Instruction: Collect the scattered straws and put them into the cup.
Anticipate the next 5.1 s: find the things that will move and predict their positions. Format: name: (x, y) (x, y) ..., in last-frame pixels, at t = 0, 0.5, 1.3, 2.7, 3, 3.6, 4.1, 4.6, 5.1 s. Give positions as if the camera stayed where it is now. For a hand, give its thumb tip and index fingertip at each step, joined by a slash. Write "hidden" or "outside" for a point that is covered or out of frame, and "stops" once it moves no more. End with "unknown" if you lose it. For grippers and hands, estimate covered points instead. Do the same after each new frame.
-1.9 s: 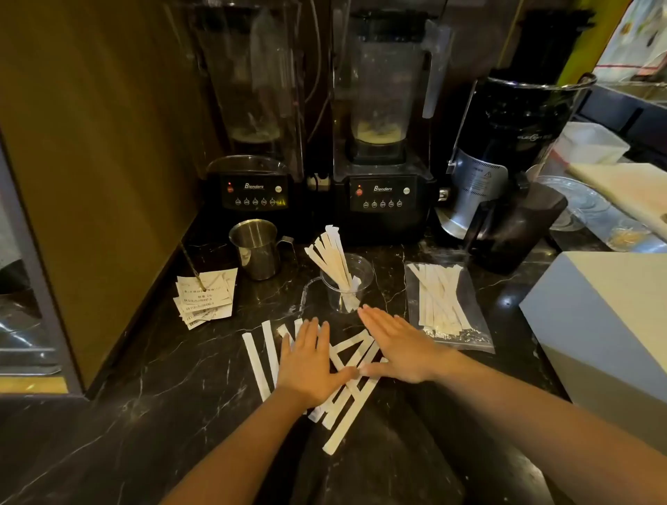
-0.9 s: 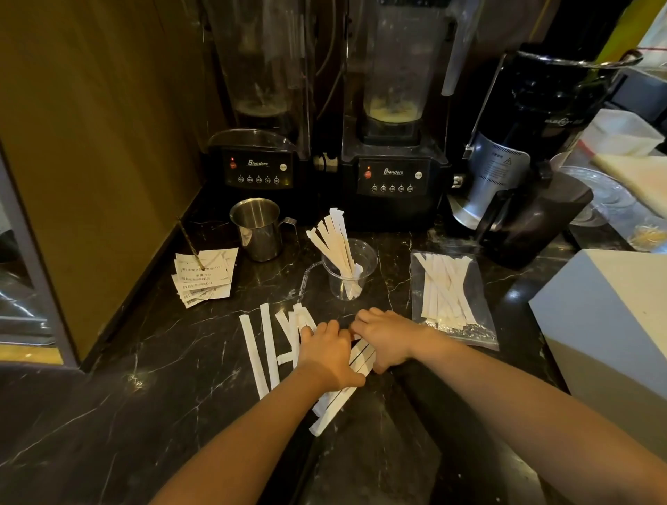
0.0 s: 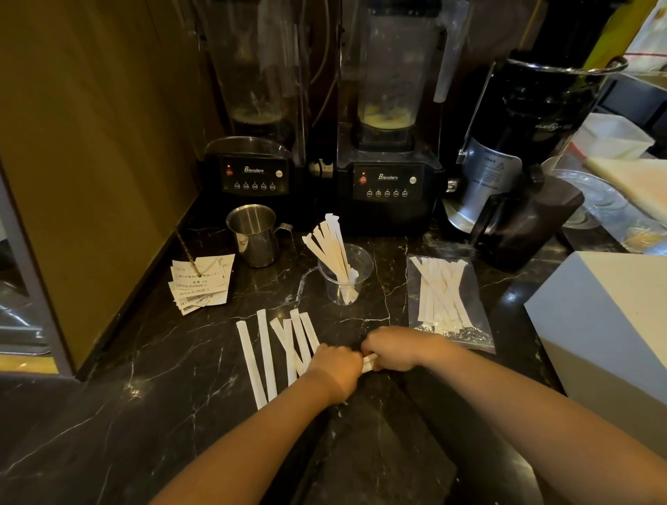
bunch of paper-wrapped straws: (360, 367) (353, 349) (358, 199) (343, 263) (337, 258) hidden hidden hidden hidden
bunch of paper-wrapped straws: (279, 352) (279, 352) (279, 352) (279, 352) (279, 352) (279, 352) (265, 372) (270, 374) (272, 371)
left hand: (354, 368)/(351, 362) (376, 333)/(379, 342) (370, 192)/(379, 199) (346, 245)/(342, 250) (331, 234)/(320, 234) (267, 308)/(240, 300) (290, 322)/(257, 320) (294, 331)/(281, 337) (291, 336)/(281, 332)
right hand: (374, 363)/(371, 362) (374, 319)/(368, 316) (352, 155)/(362, 184) (353, 242)/(355, 230) (347, 226)/(357, 199) (260, 311)/(285, 286) (259, 366)/(295, 339) (273, 375)/(294, 344) (287, 363)/(288, 349)

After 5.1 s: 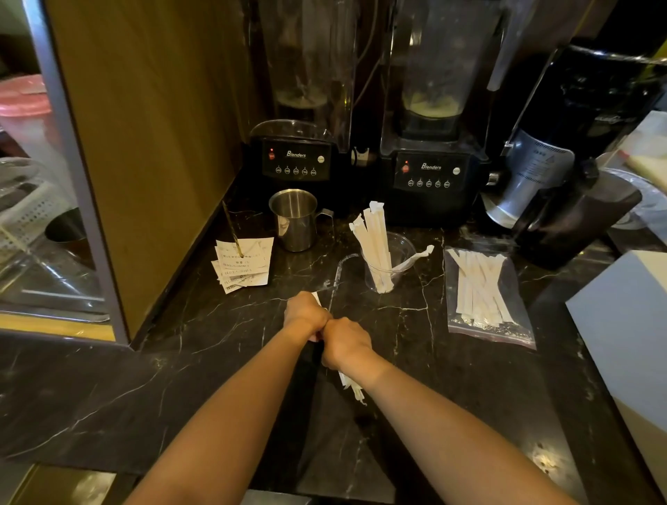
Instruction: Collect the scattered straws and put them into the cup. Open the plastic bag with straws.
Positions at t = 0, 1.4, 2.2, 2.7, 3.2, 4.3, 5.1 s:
bunch of paper-wrapped straws: (333, 349) (408, 156) (395, 223) (395, 225) (394, 230) hidden hidden
left hand: (330, 320)/(320, 315) (405, 159)/(408, 151) (392, 212)/(384, 213) (383, 205)/(381, 201) (365, 218)/(370, 200) (420, 203)/(415, 161) (469, 296)/(448, 270)
right hand: (329, 346)/(327, 332) (382, 188)/(386, 196) (390, 224)/(392, 222) (392, 222)/(388, 213) (400, 237)/(402, 220) (419, 202)/(438, 168) (507, 294)/(531, 281)

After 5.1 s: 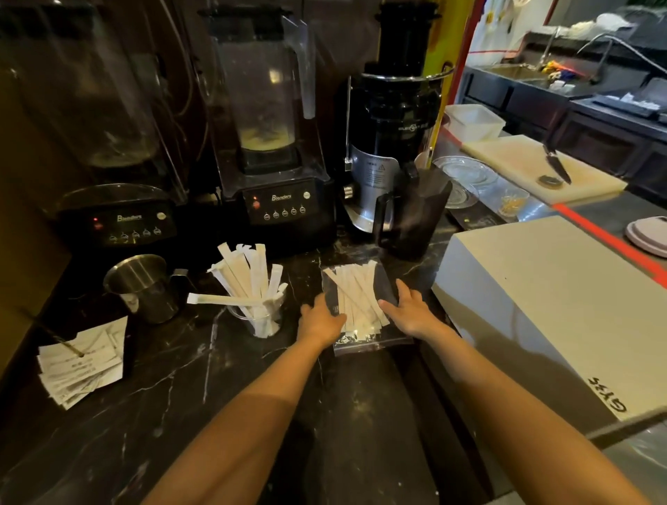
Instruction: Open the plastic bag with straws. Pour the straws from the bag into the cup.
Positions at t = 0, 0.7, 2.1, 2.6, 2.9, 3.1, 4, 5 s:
clear plastic zip bag: (362, 305) (362, 302) (251, 410) (216, 448) (214, 443) (209, 444) (201, 389) (148, 446)
bundle of white wrapped straws: (356, 300) (358, 297) (257, 426) (228, 454) (227, 453) (224, 453) (217, 394) (162, 442)
left hand: (344, 314)/(323, 293) (331, 328)/(341, 322) (253, 378)/(237, 397) (216, 355)/(234, 382) (217, 366)/(241, 384) (216, 367)/(222, 389) (164, 361)/(146, 382) (165, 365)/(136, 377)
right hand: (378, 300)/(398, 279) (395, 316)/(402, 311) (259, 348)/(265, 348) (194, 401)/(208, 395) (186, 402)/(197, 403) (192, 395)/(195, 407) (236, 347)/(239, 368) (130, 359)/(93, 407)

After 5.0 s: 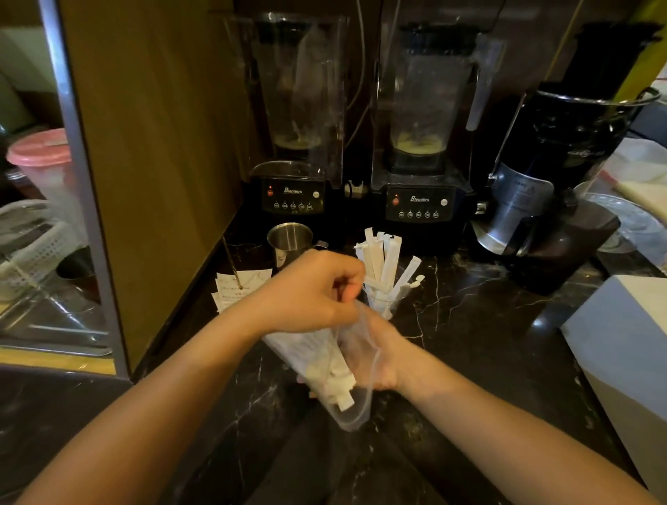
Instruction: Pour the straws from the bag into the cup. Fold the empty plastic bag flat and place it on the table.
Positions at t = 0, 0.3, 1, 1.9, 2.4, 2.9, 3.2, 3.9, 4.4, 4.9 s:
clear plastic zip bag: (328, 362) (334, 348) (380, 213) (388, 226) (394, 196) (369, 155) (319, 243) (305, 329) (310, 312) (330, 287)
bundle of white wrapped straws: (323, 367) (338, 340) (385, 209) (384, 265) stops
single paper-wrapped straw: hidden hidden hidden (365, 358) (365, 358) (365, 358) (365, 358) (372, 364) (388, 260) (400, 259)
left hand: (353, 306)/(347, 304) (359, 284)/(352, 255) (385, 196)/(387, 180) (386, 221)/(390, 185) (393, 186)/(401, 167) (357, 137)/(357, 134) (306, 224)/(307, 225) (295, 306)/(295, 306) (301, 289)/(300, 290) (317, 262)/(317, 262)
right hand: (322, 294)/(283, 322) (329, 294)/(315, 289) (372, 192)/(366, 164) (391, 211)/(396, 179) (402, 178)/(404, 151) (434, 128)/(420, 127) (372, 294)/(372, 293) (360, 358)/(362, 351) (384, 262)/(380, 262) (384, 279)/(386, 270)

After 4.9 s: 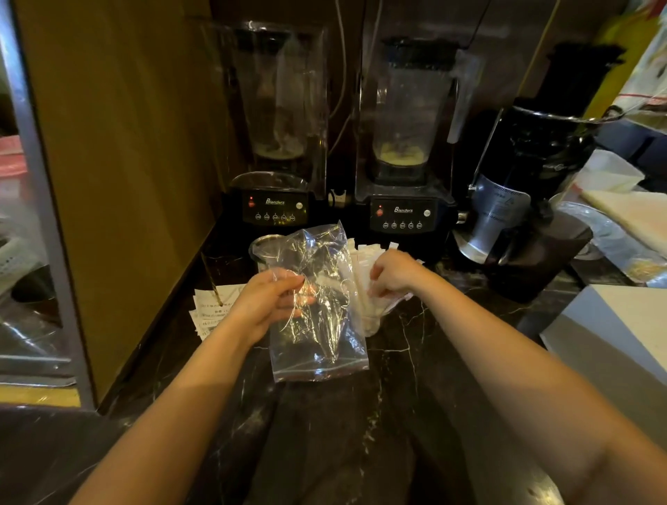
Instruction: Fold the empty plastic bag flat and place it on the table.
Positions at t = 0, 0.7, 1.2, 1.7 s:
clear plastic zip bag: (316, 304) (456, 256) (497, 311) (455, 327)
left hand: (302, 278)/(302, 279) (424, 221)/(417, 223) (466, 299)/(469, 282) (434, 330)/(434, 307)
right hand: (370, 293)/(372, 283) (484, 240)/(472, 252) (531, 301)/(537, 296) (484, 321)/(479, 320)

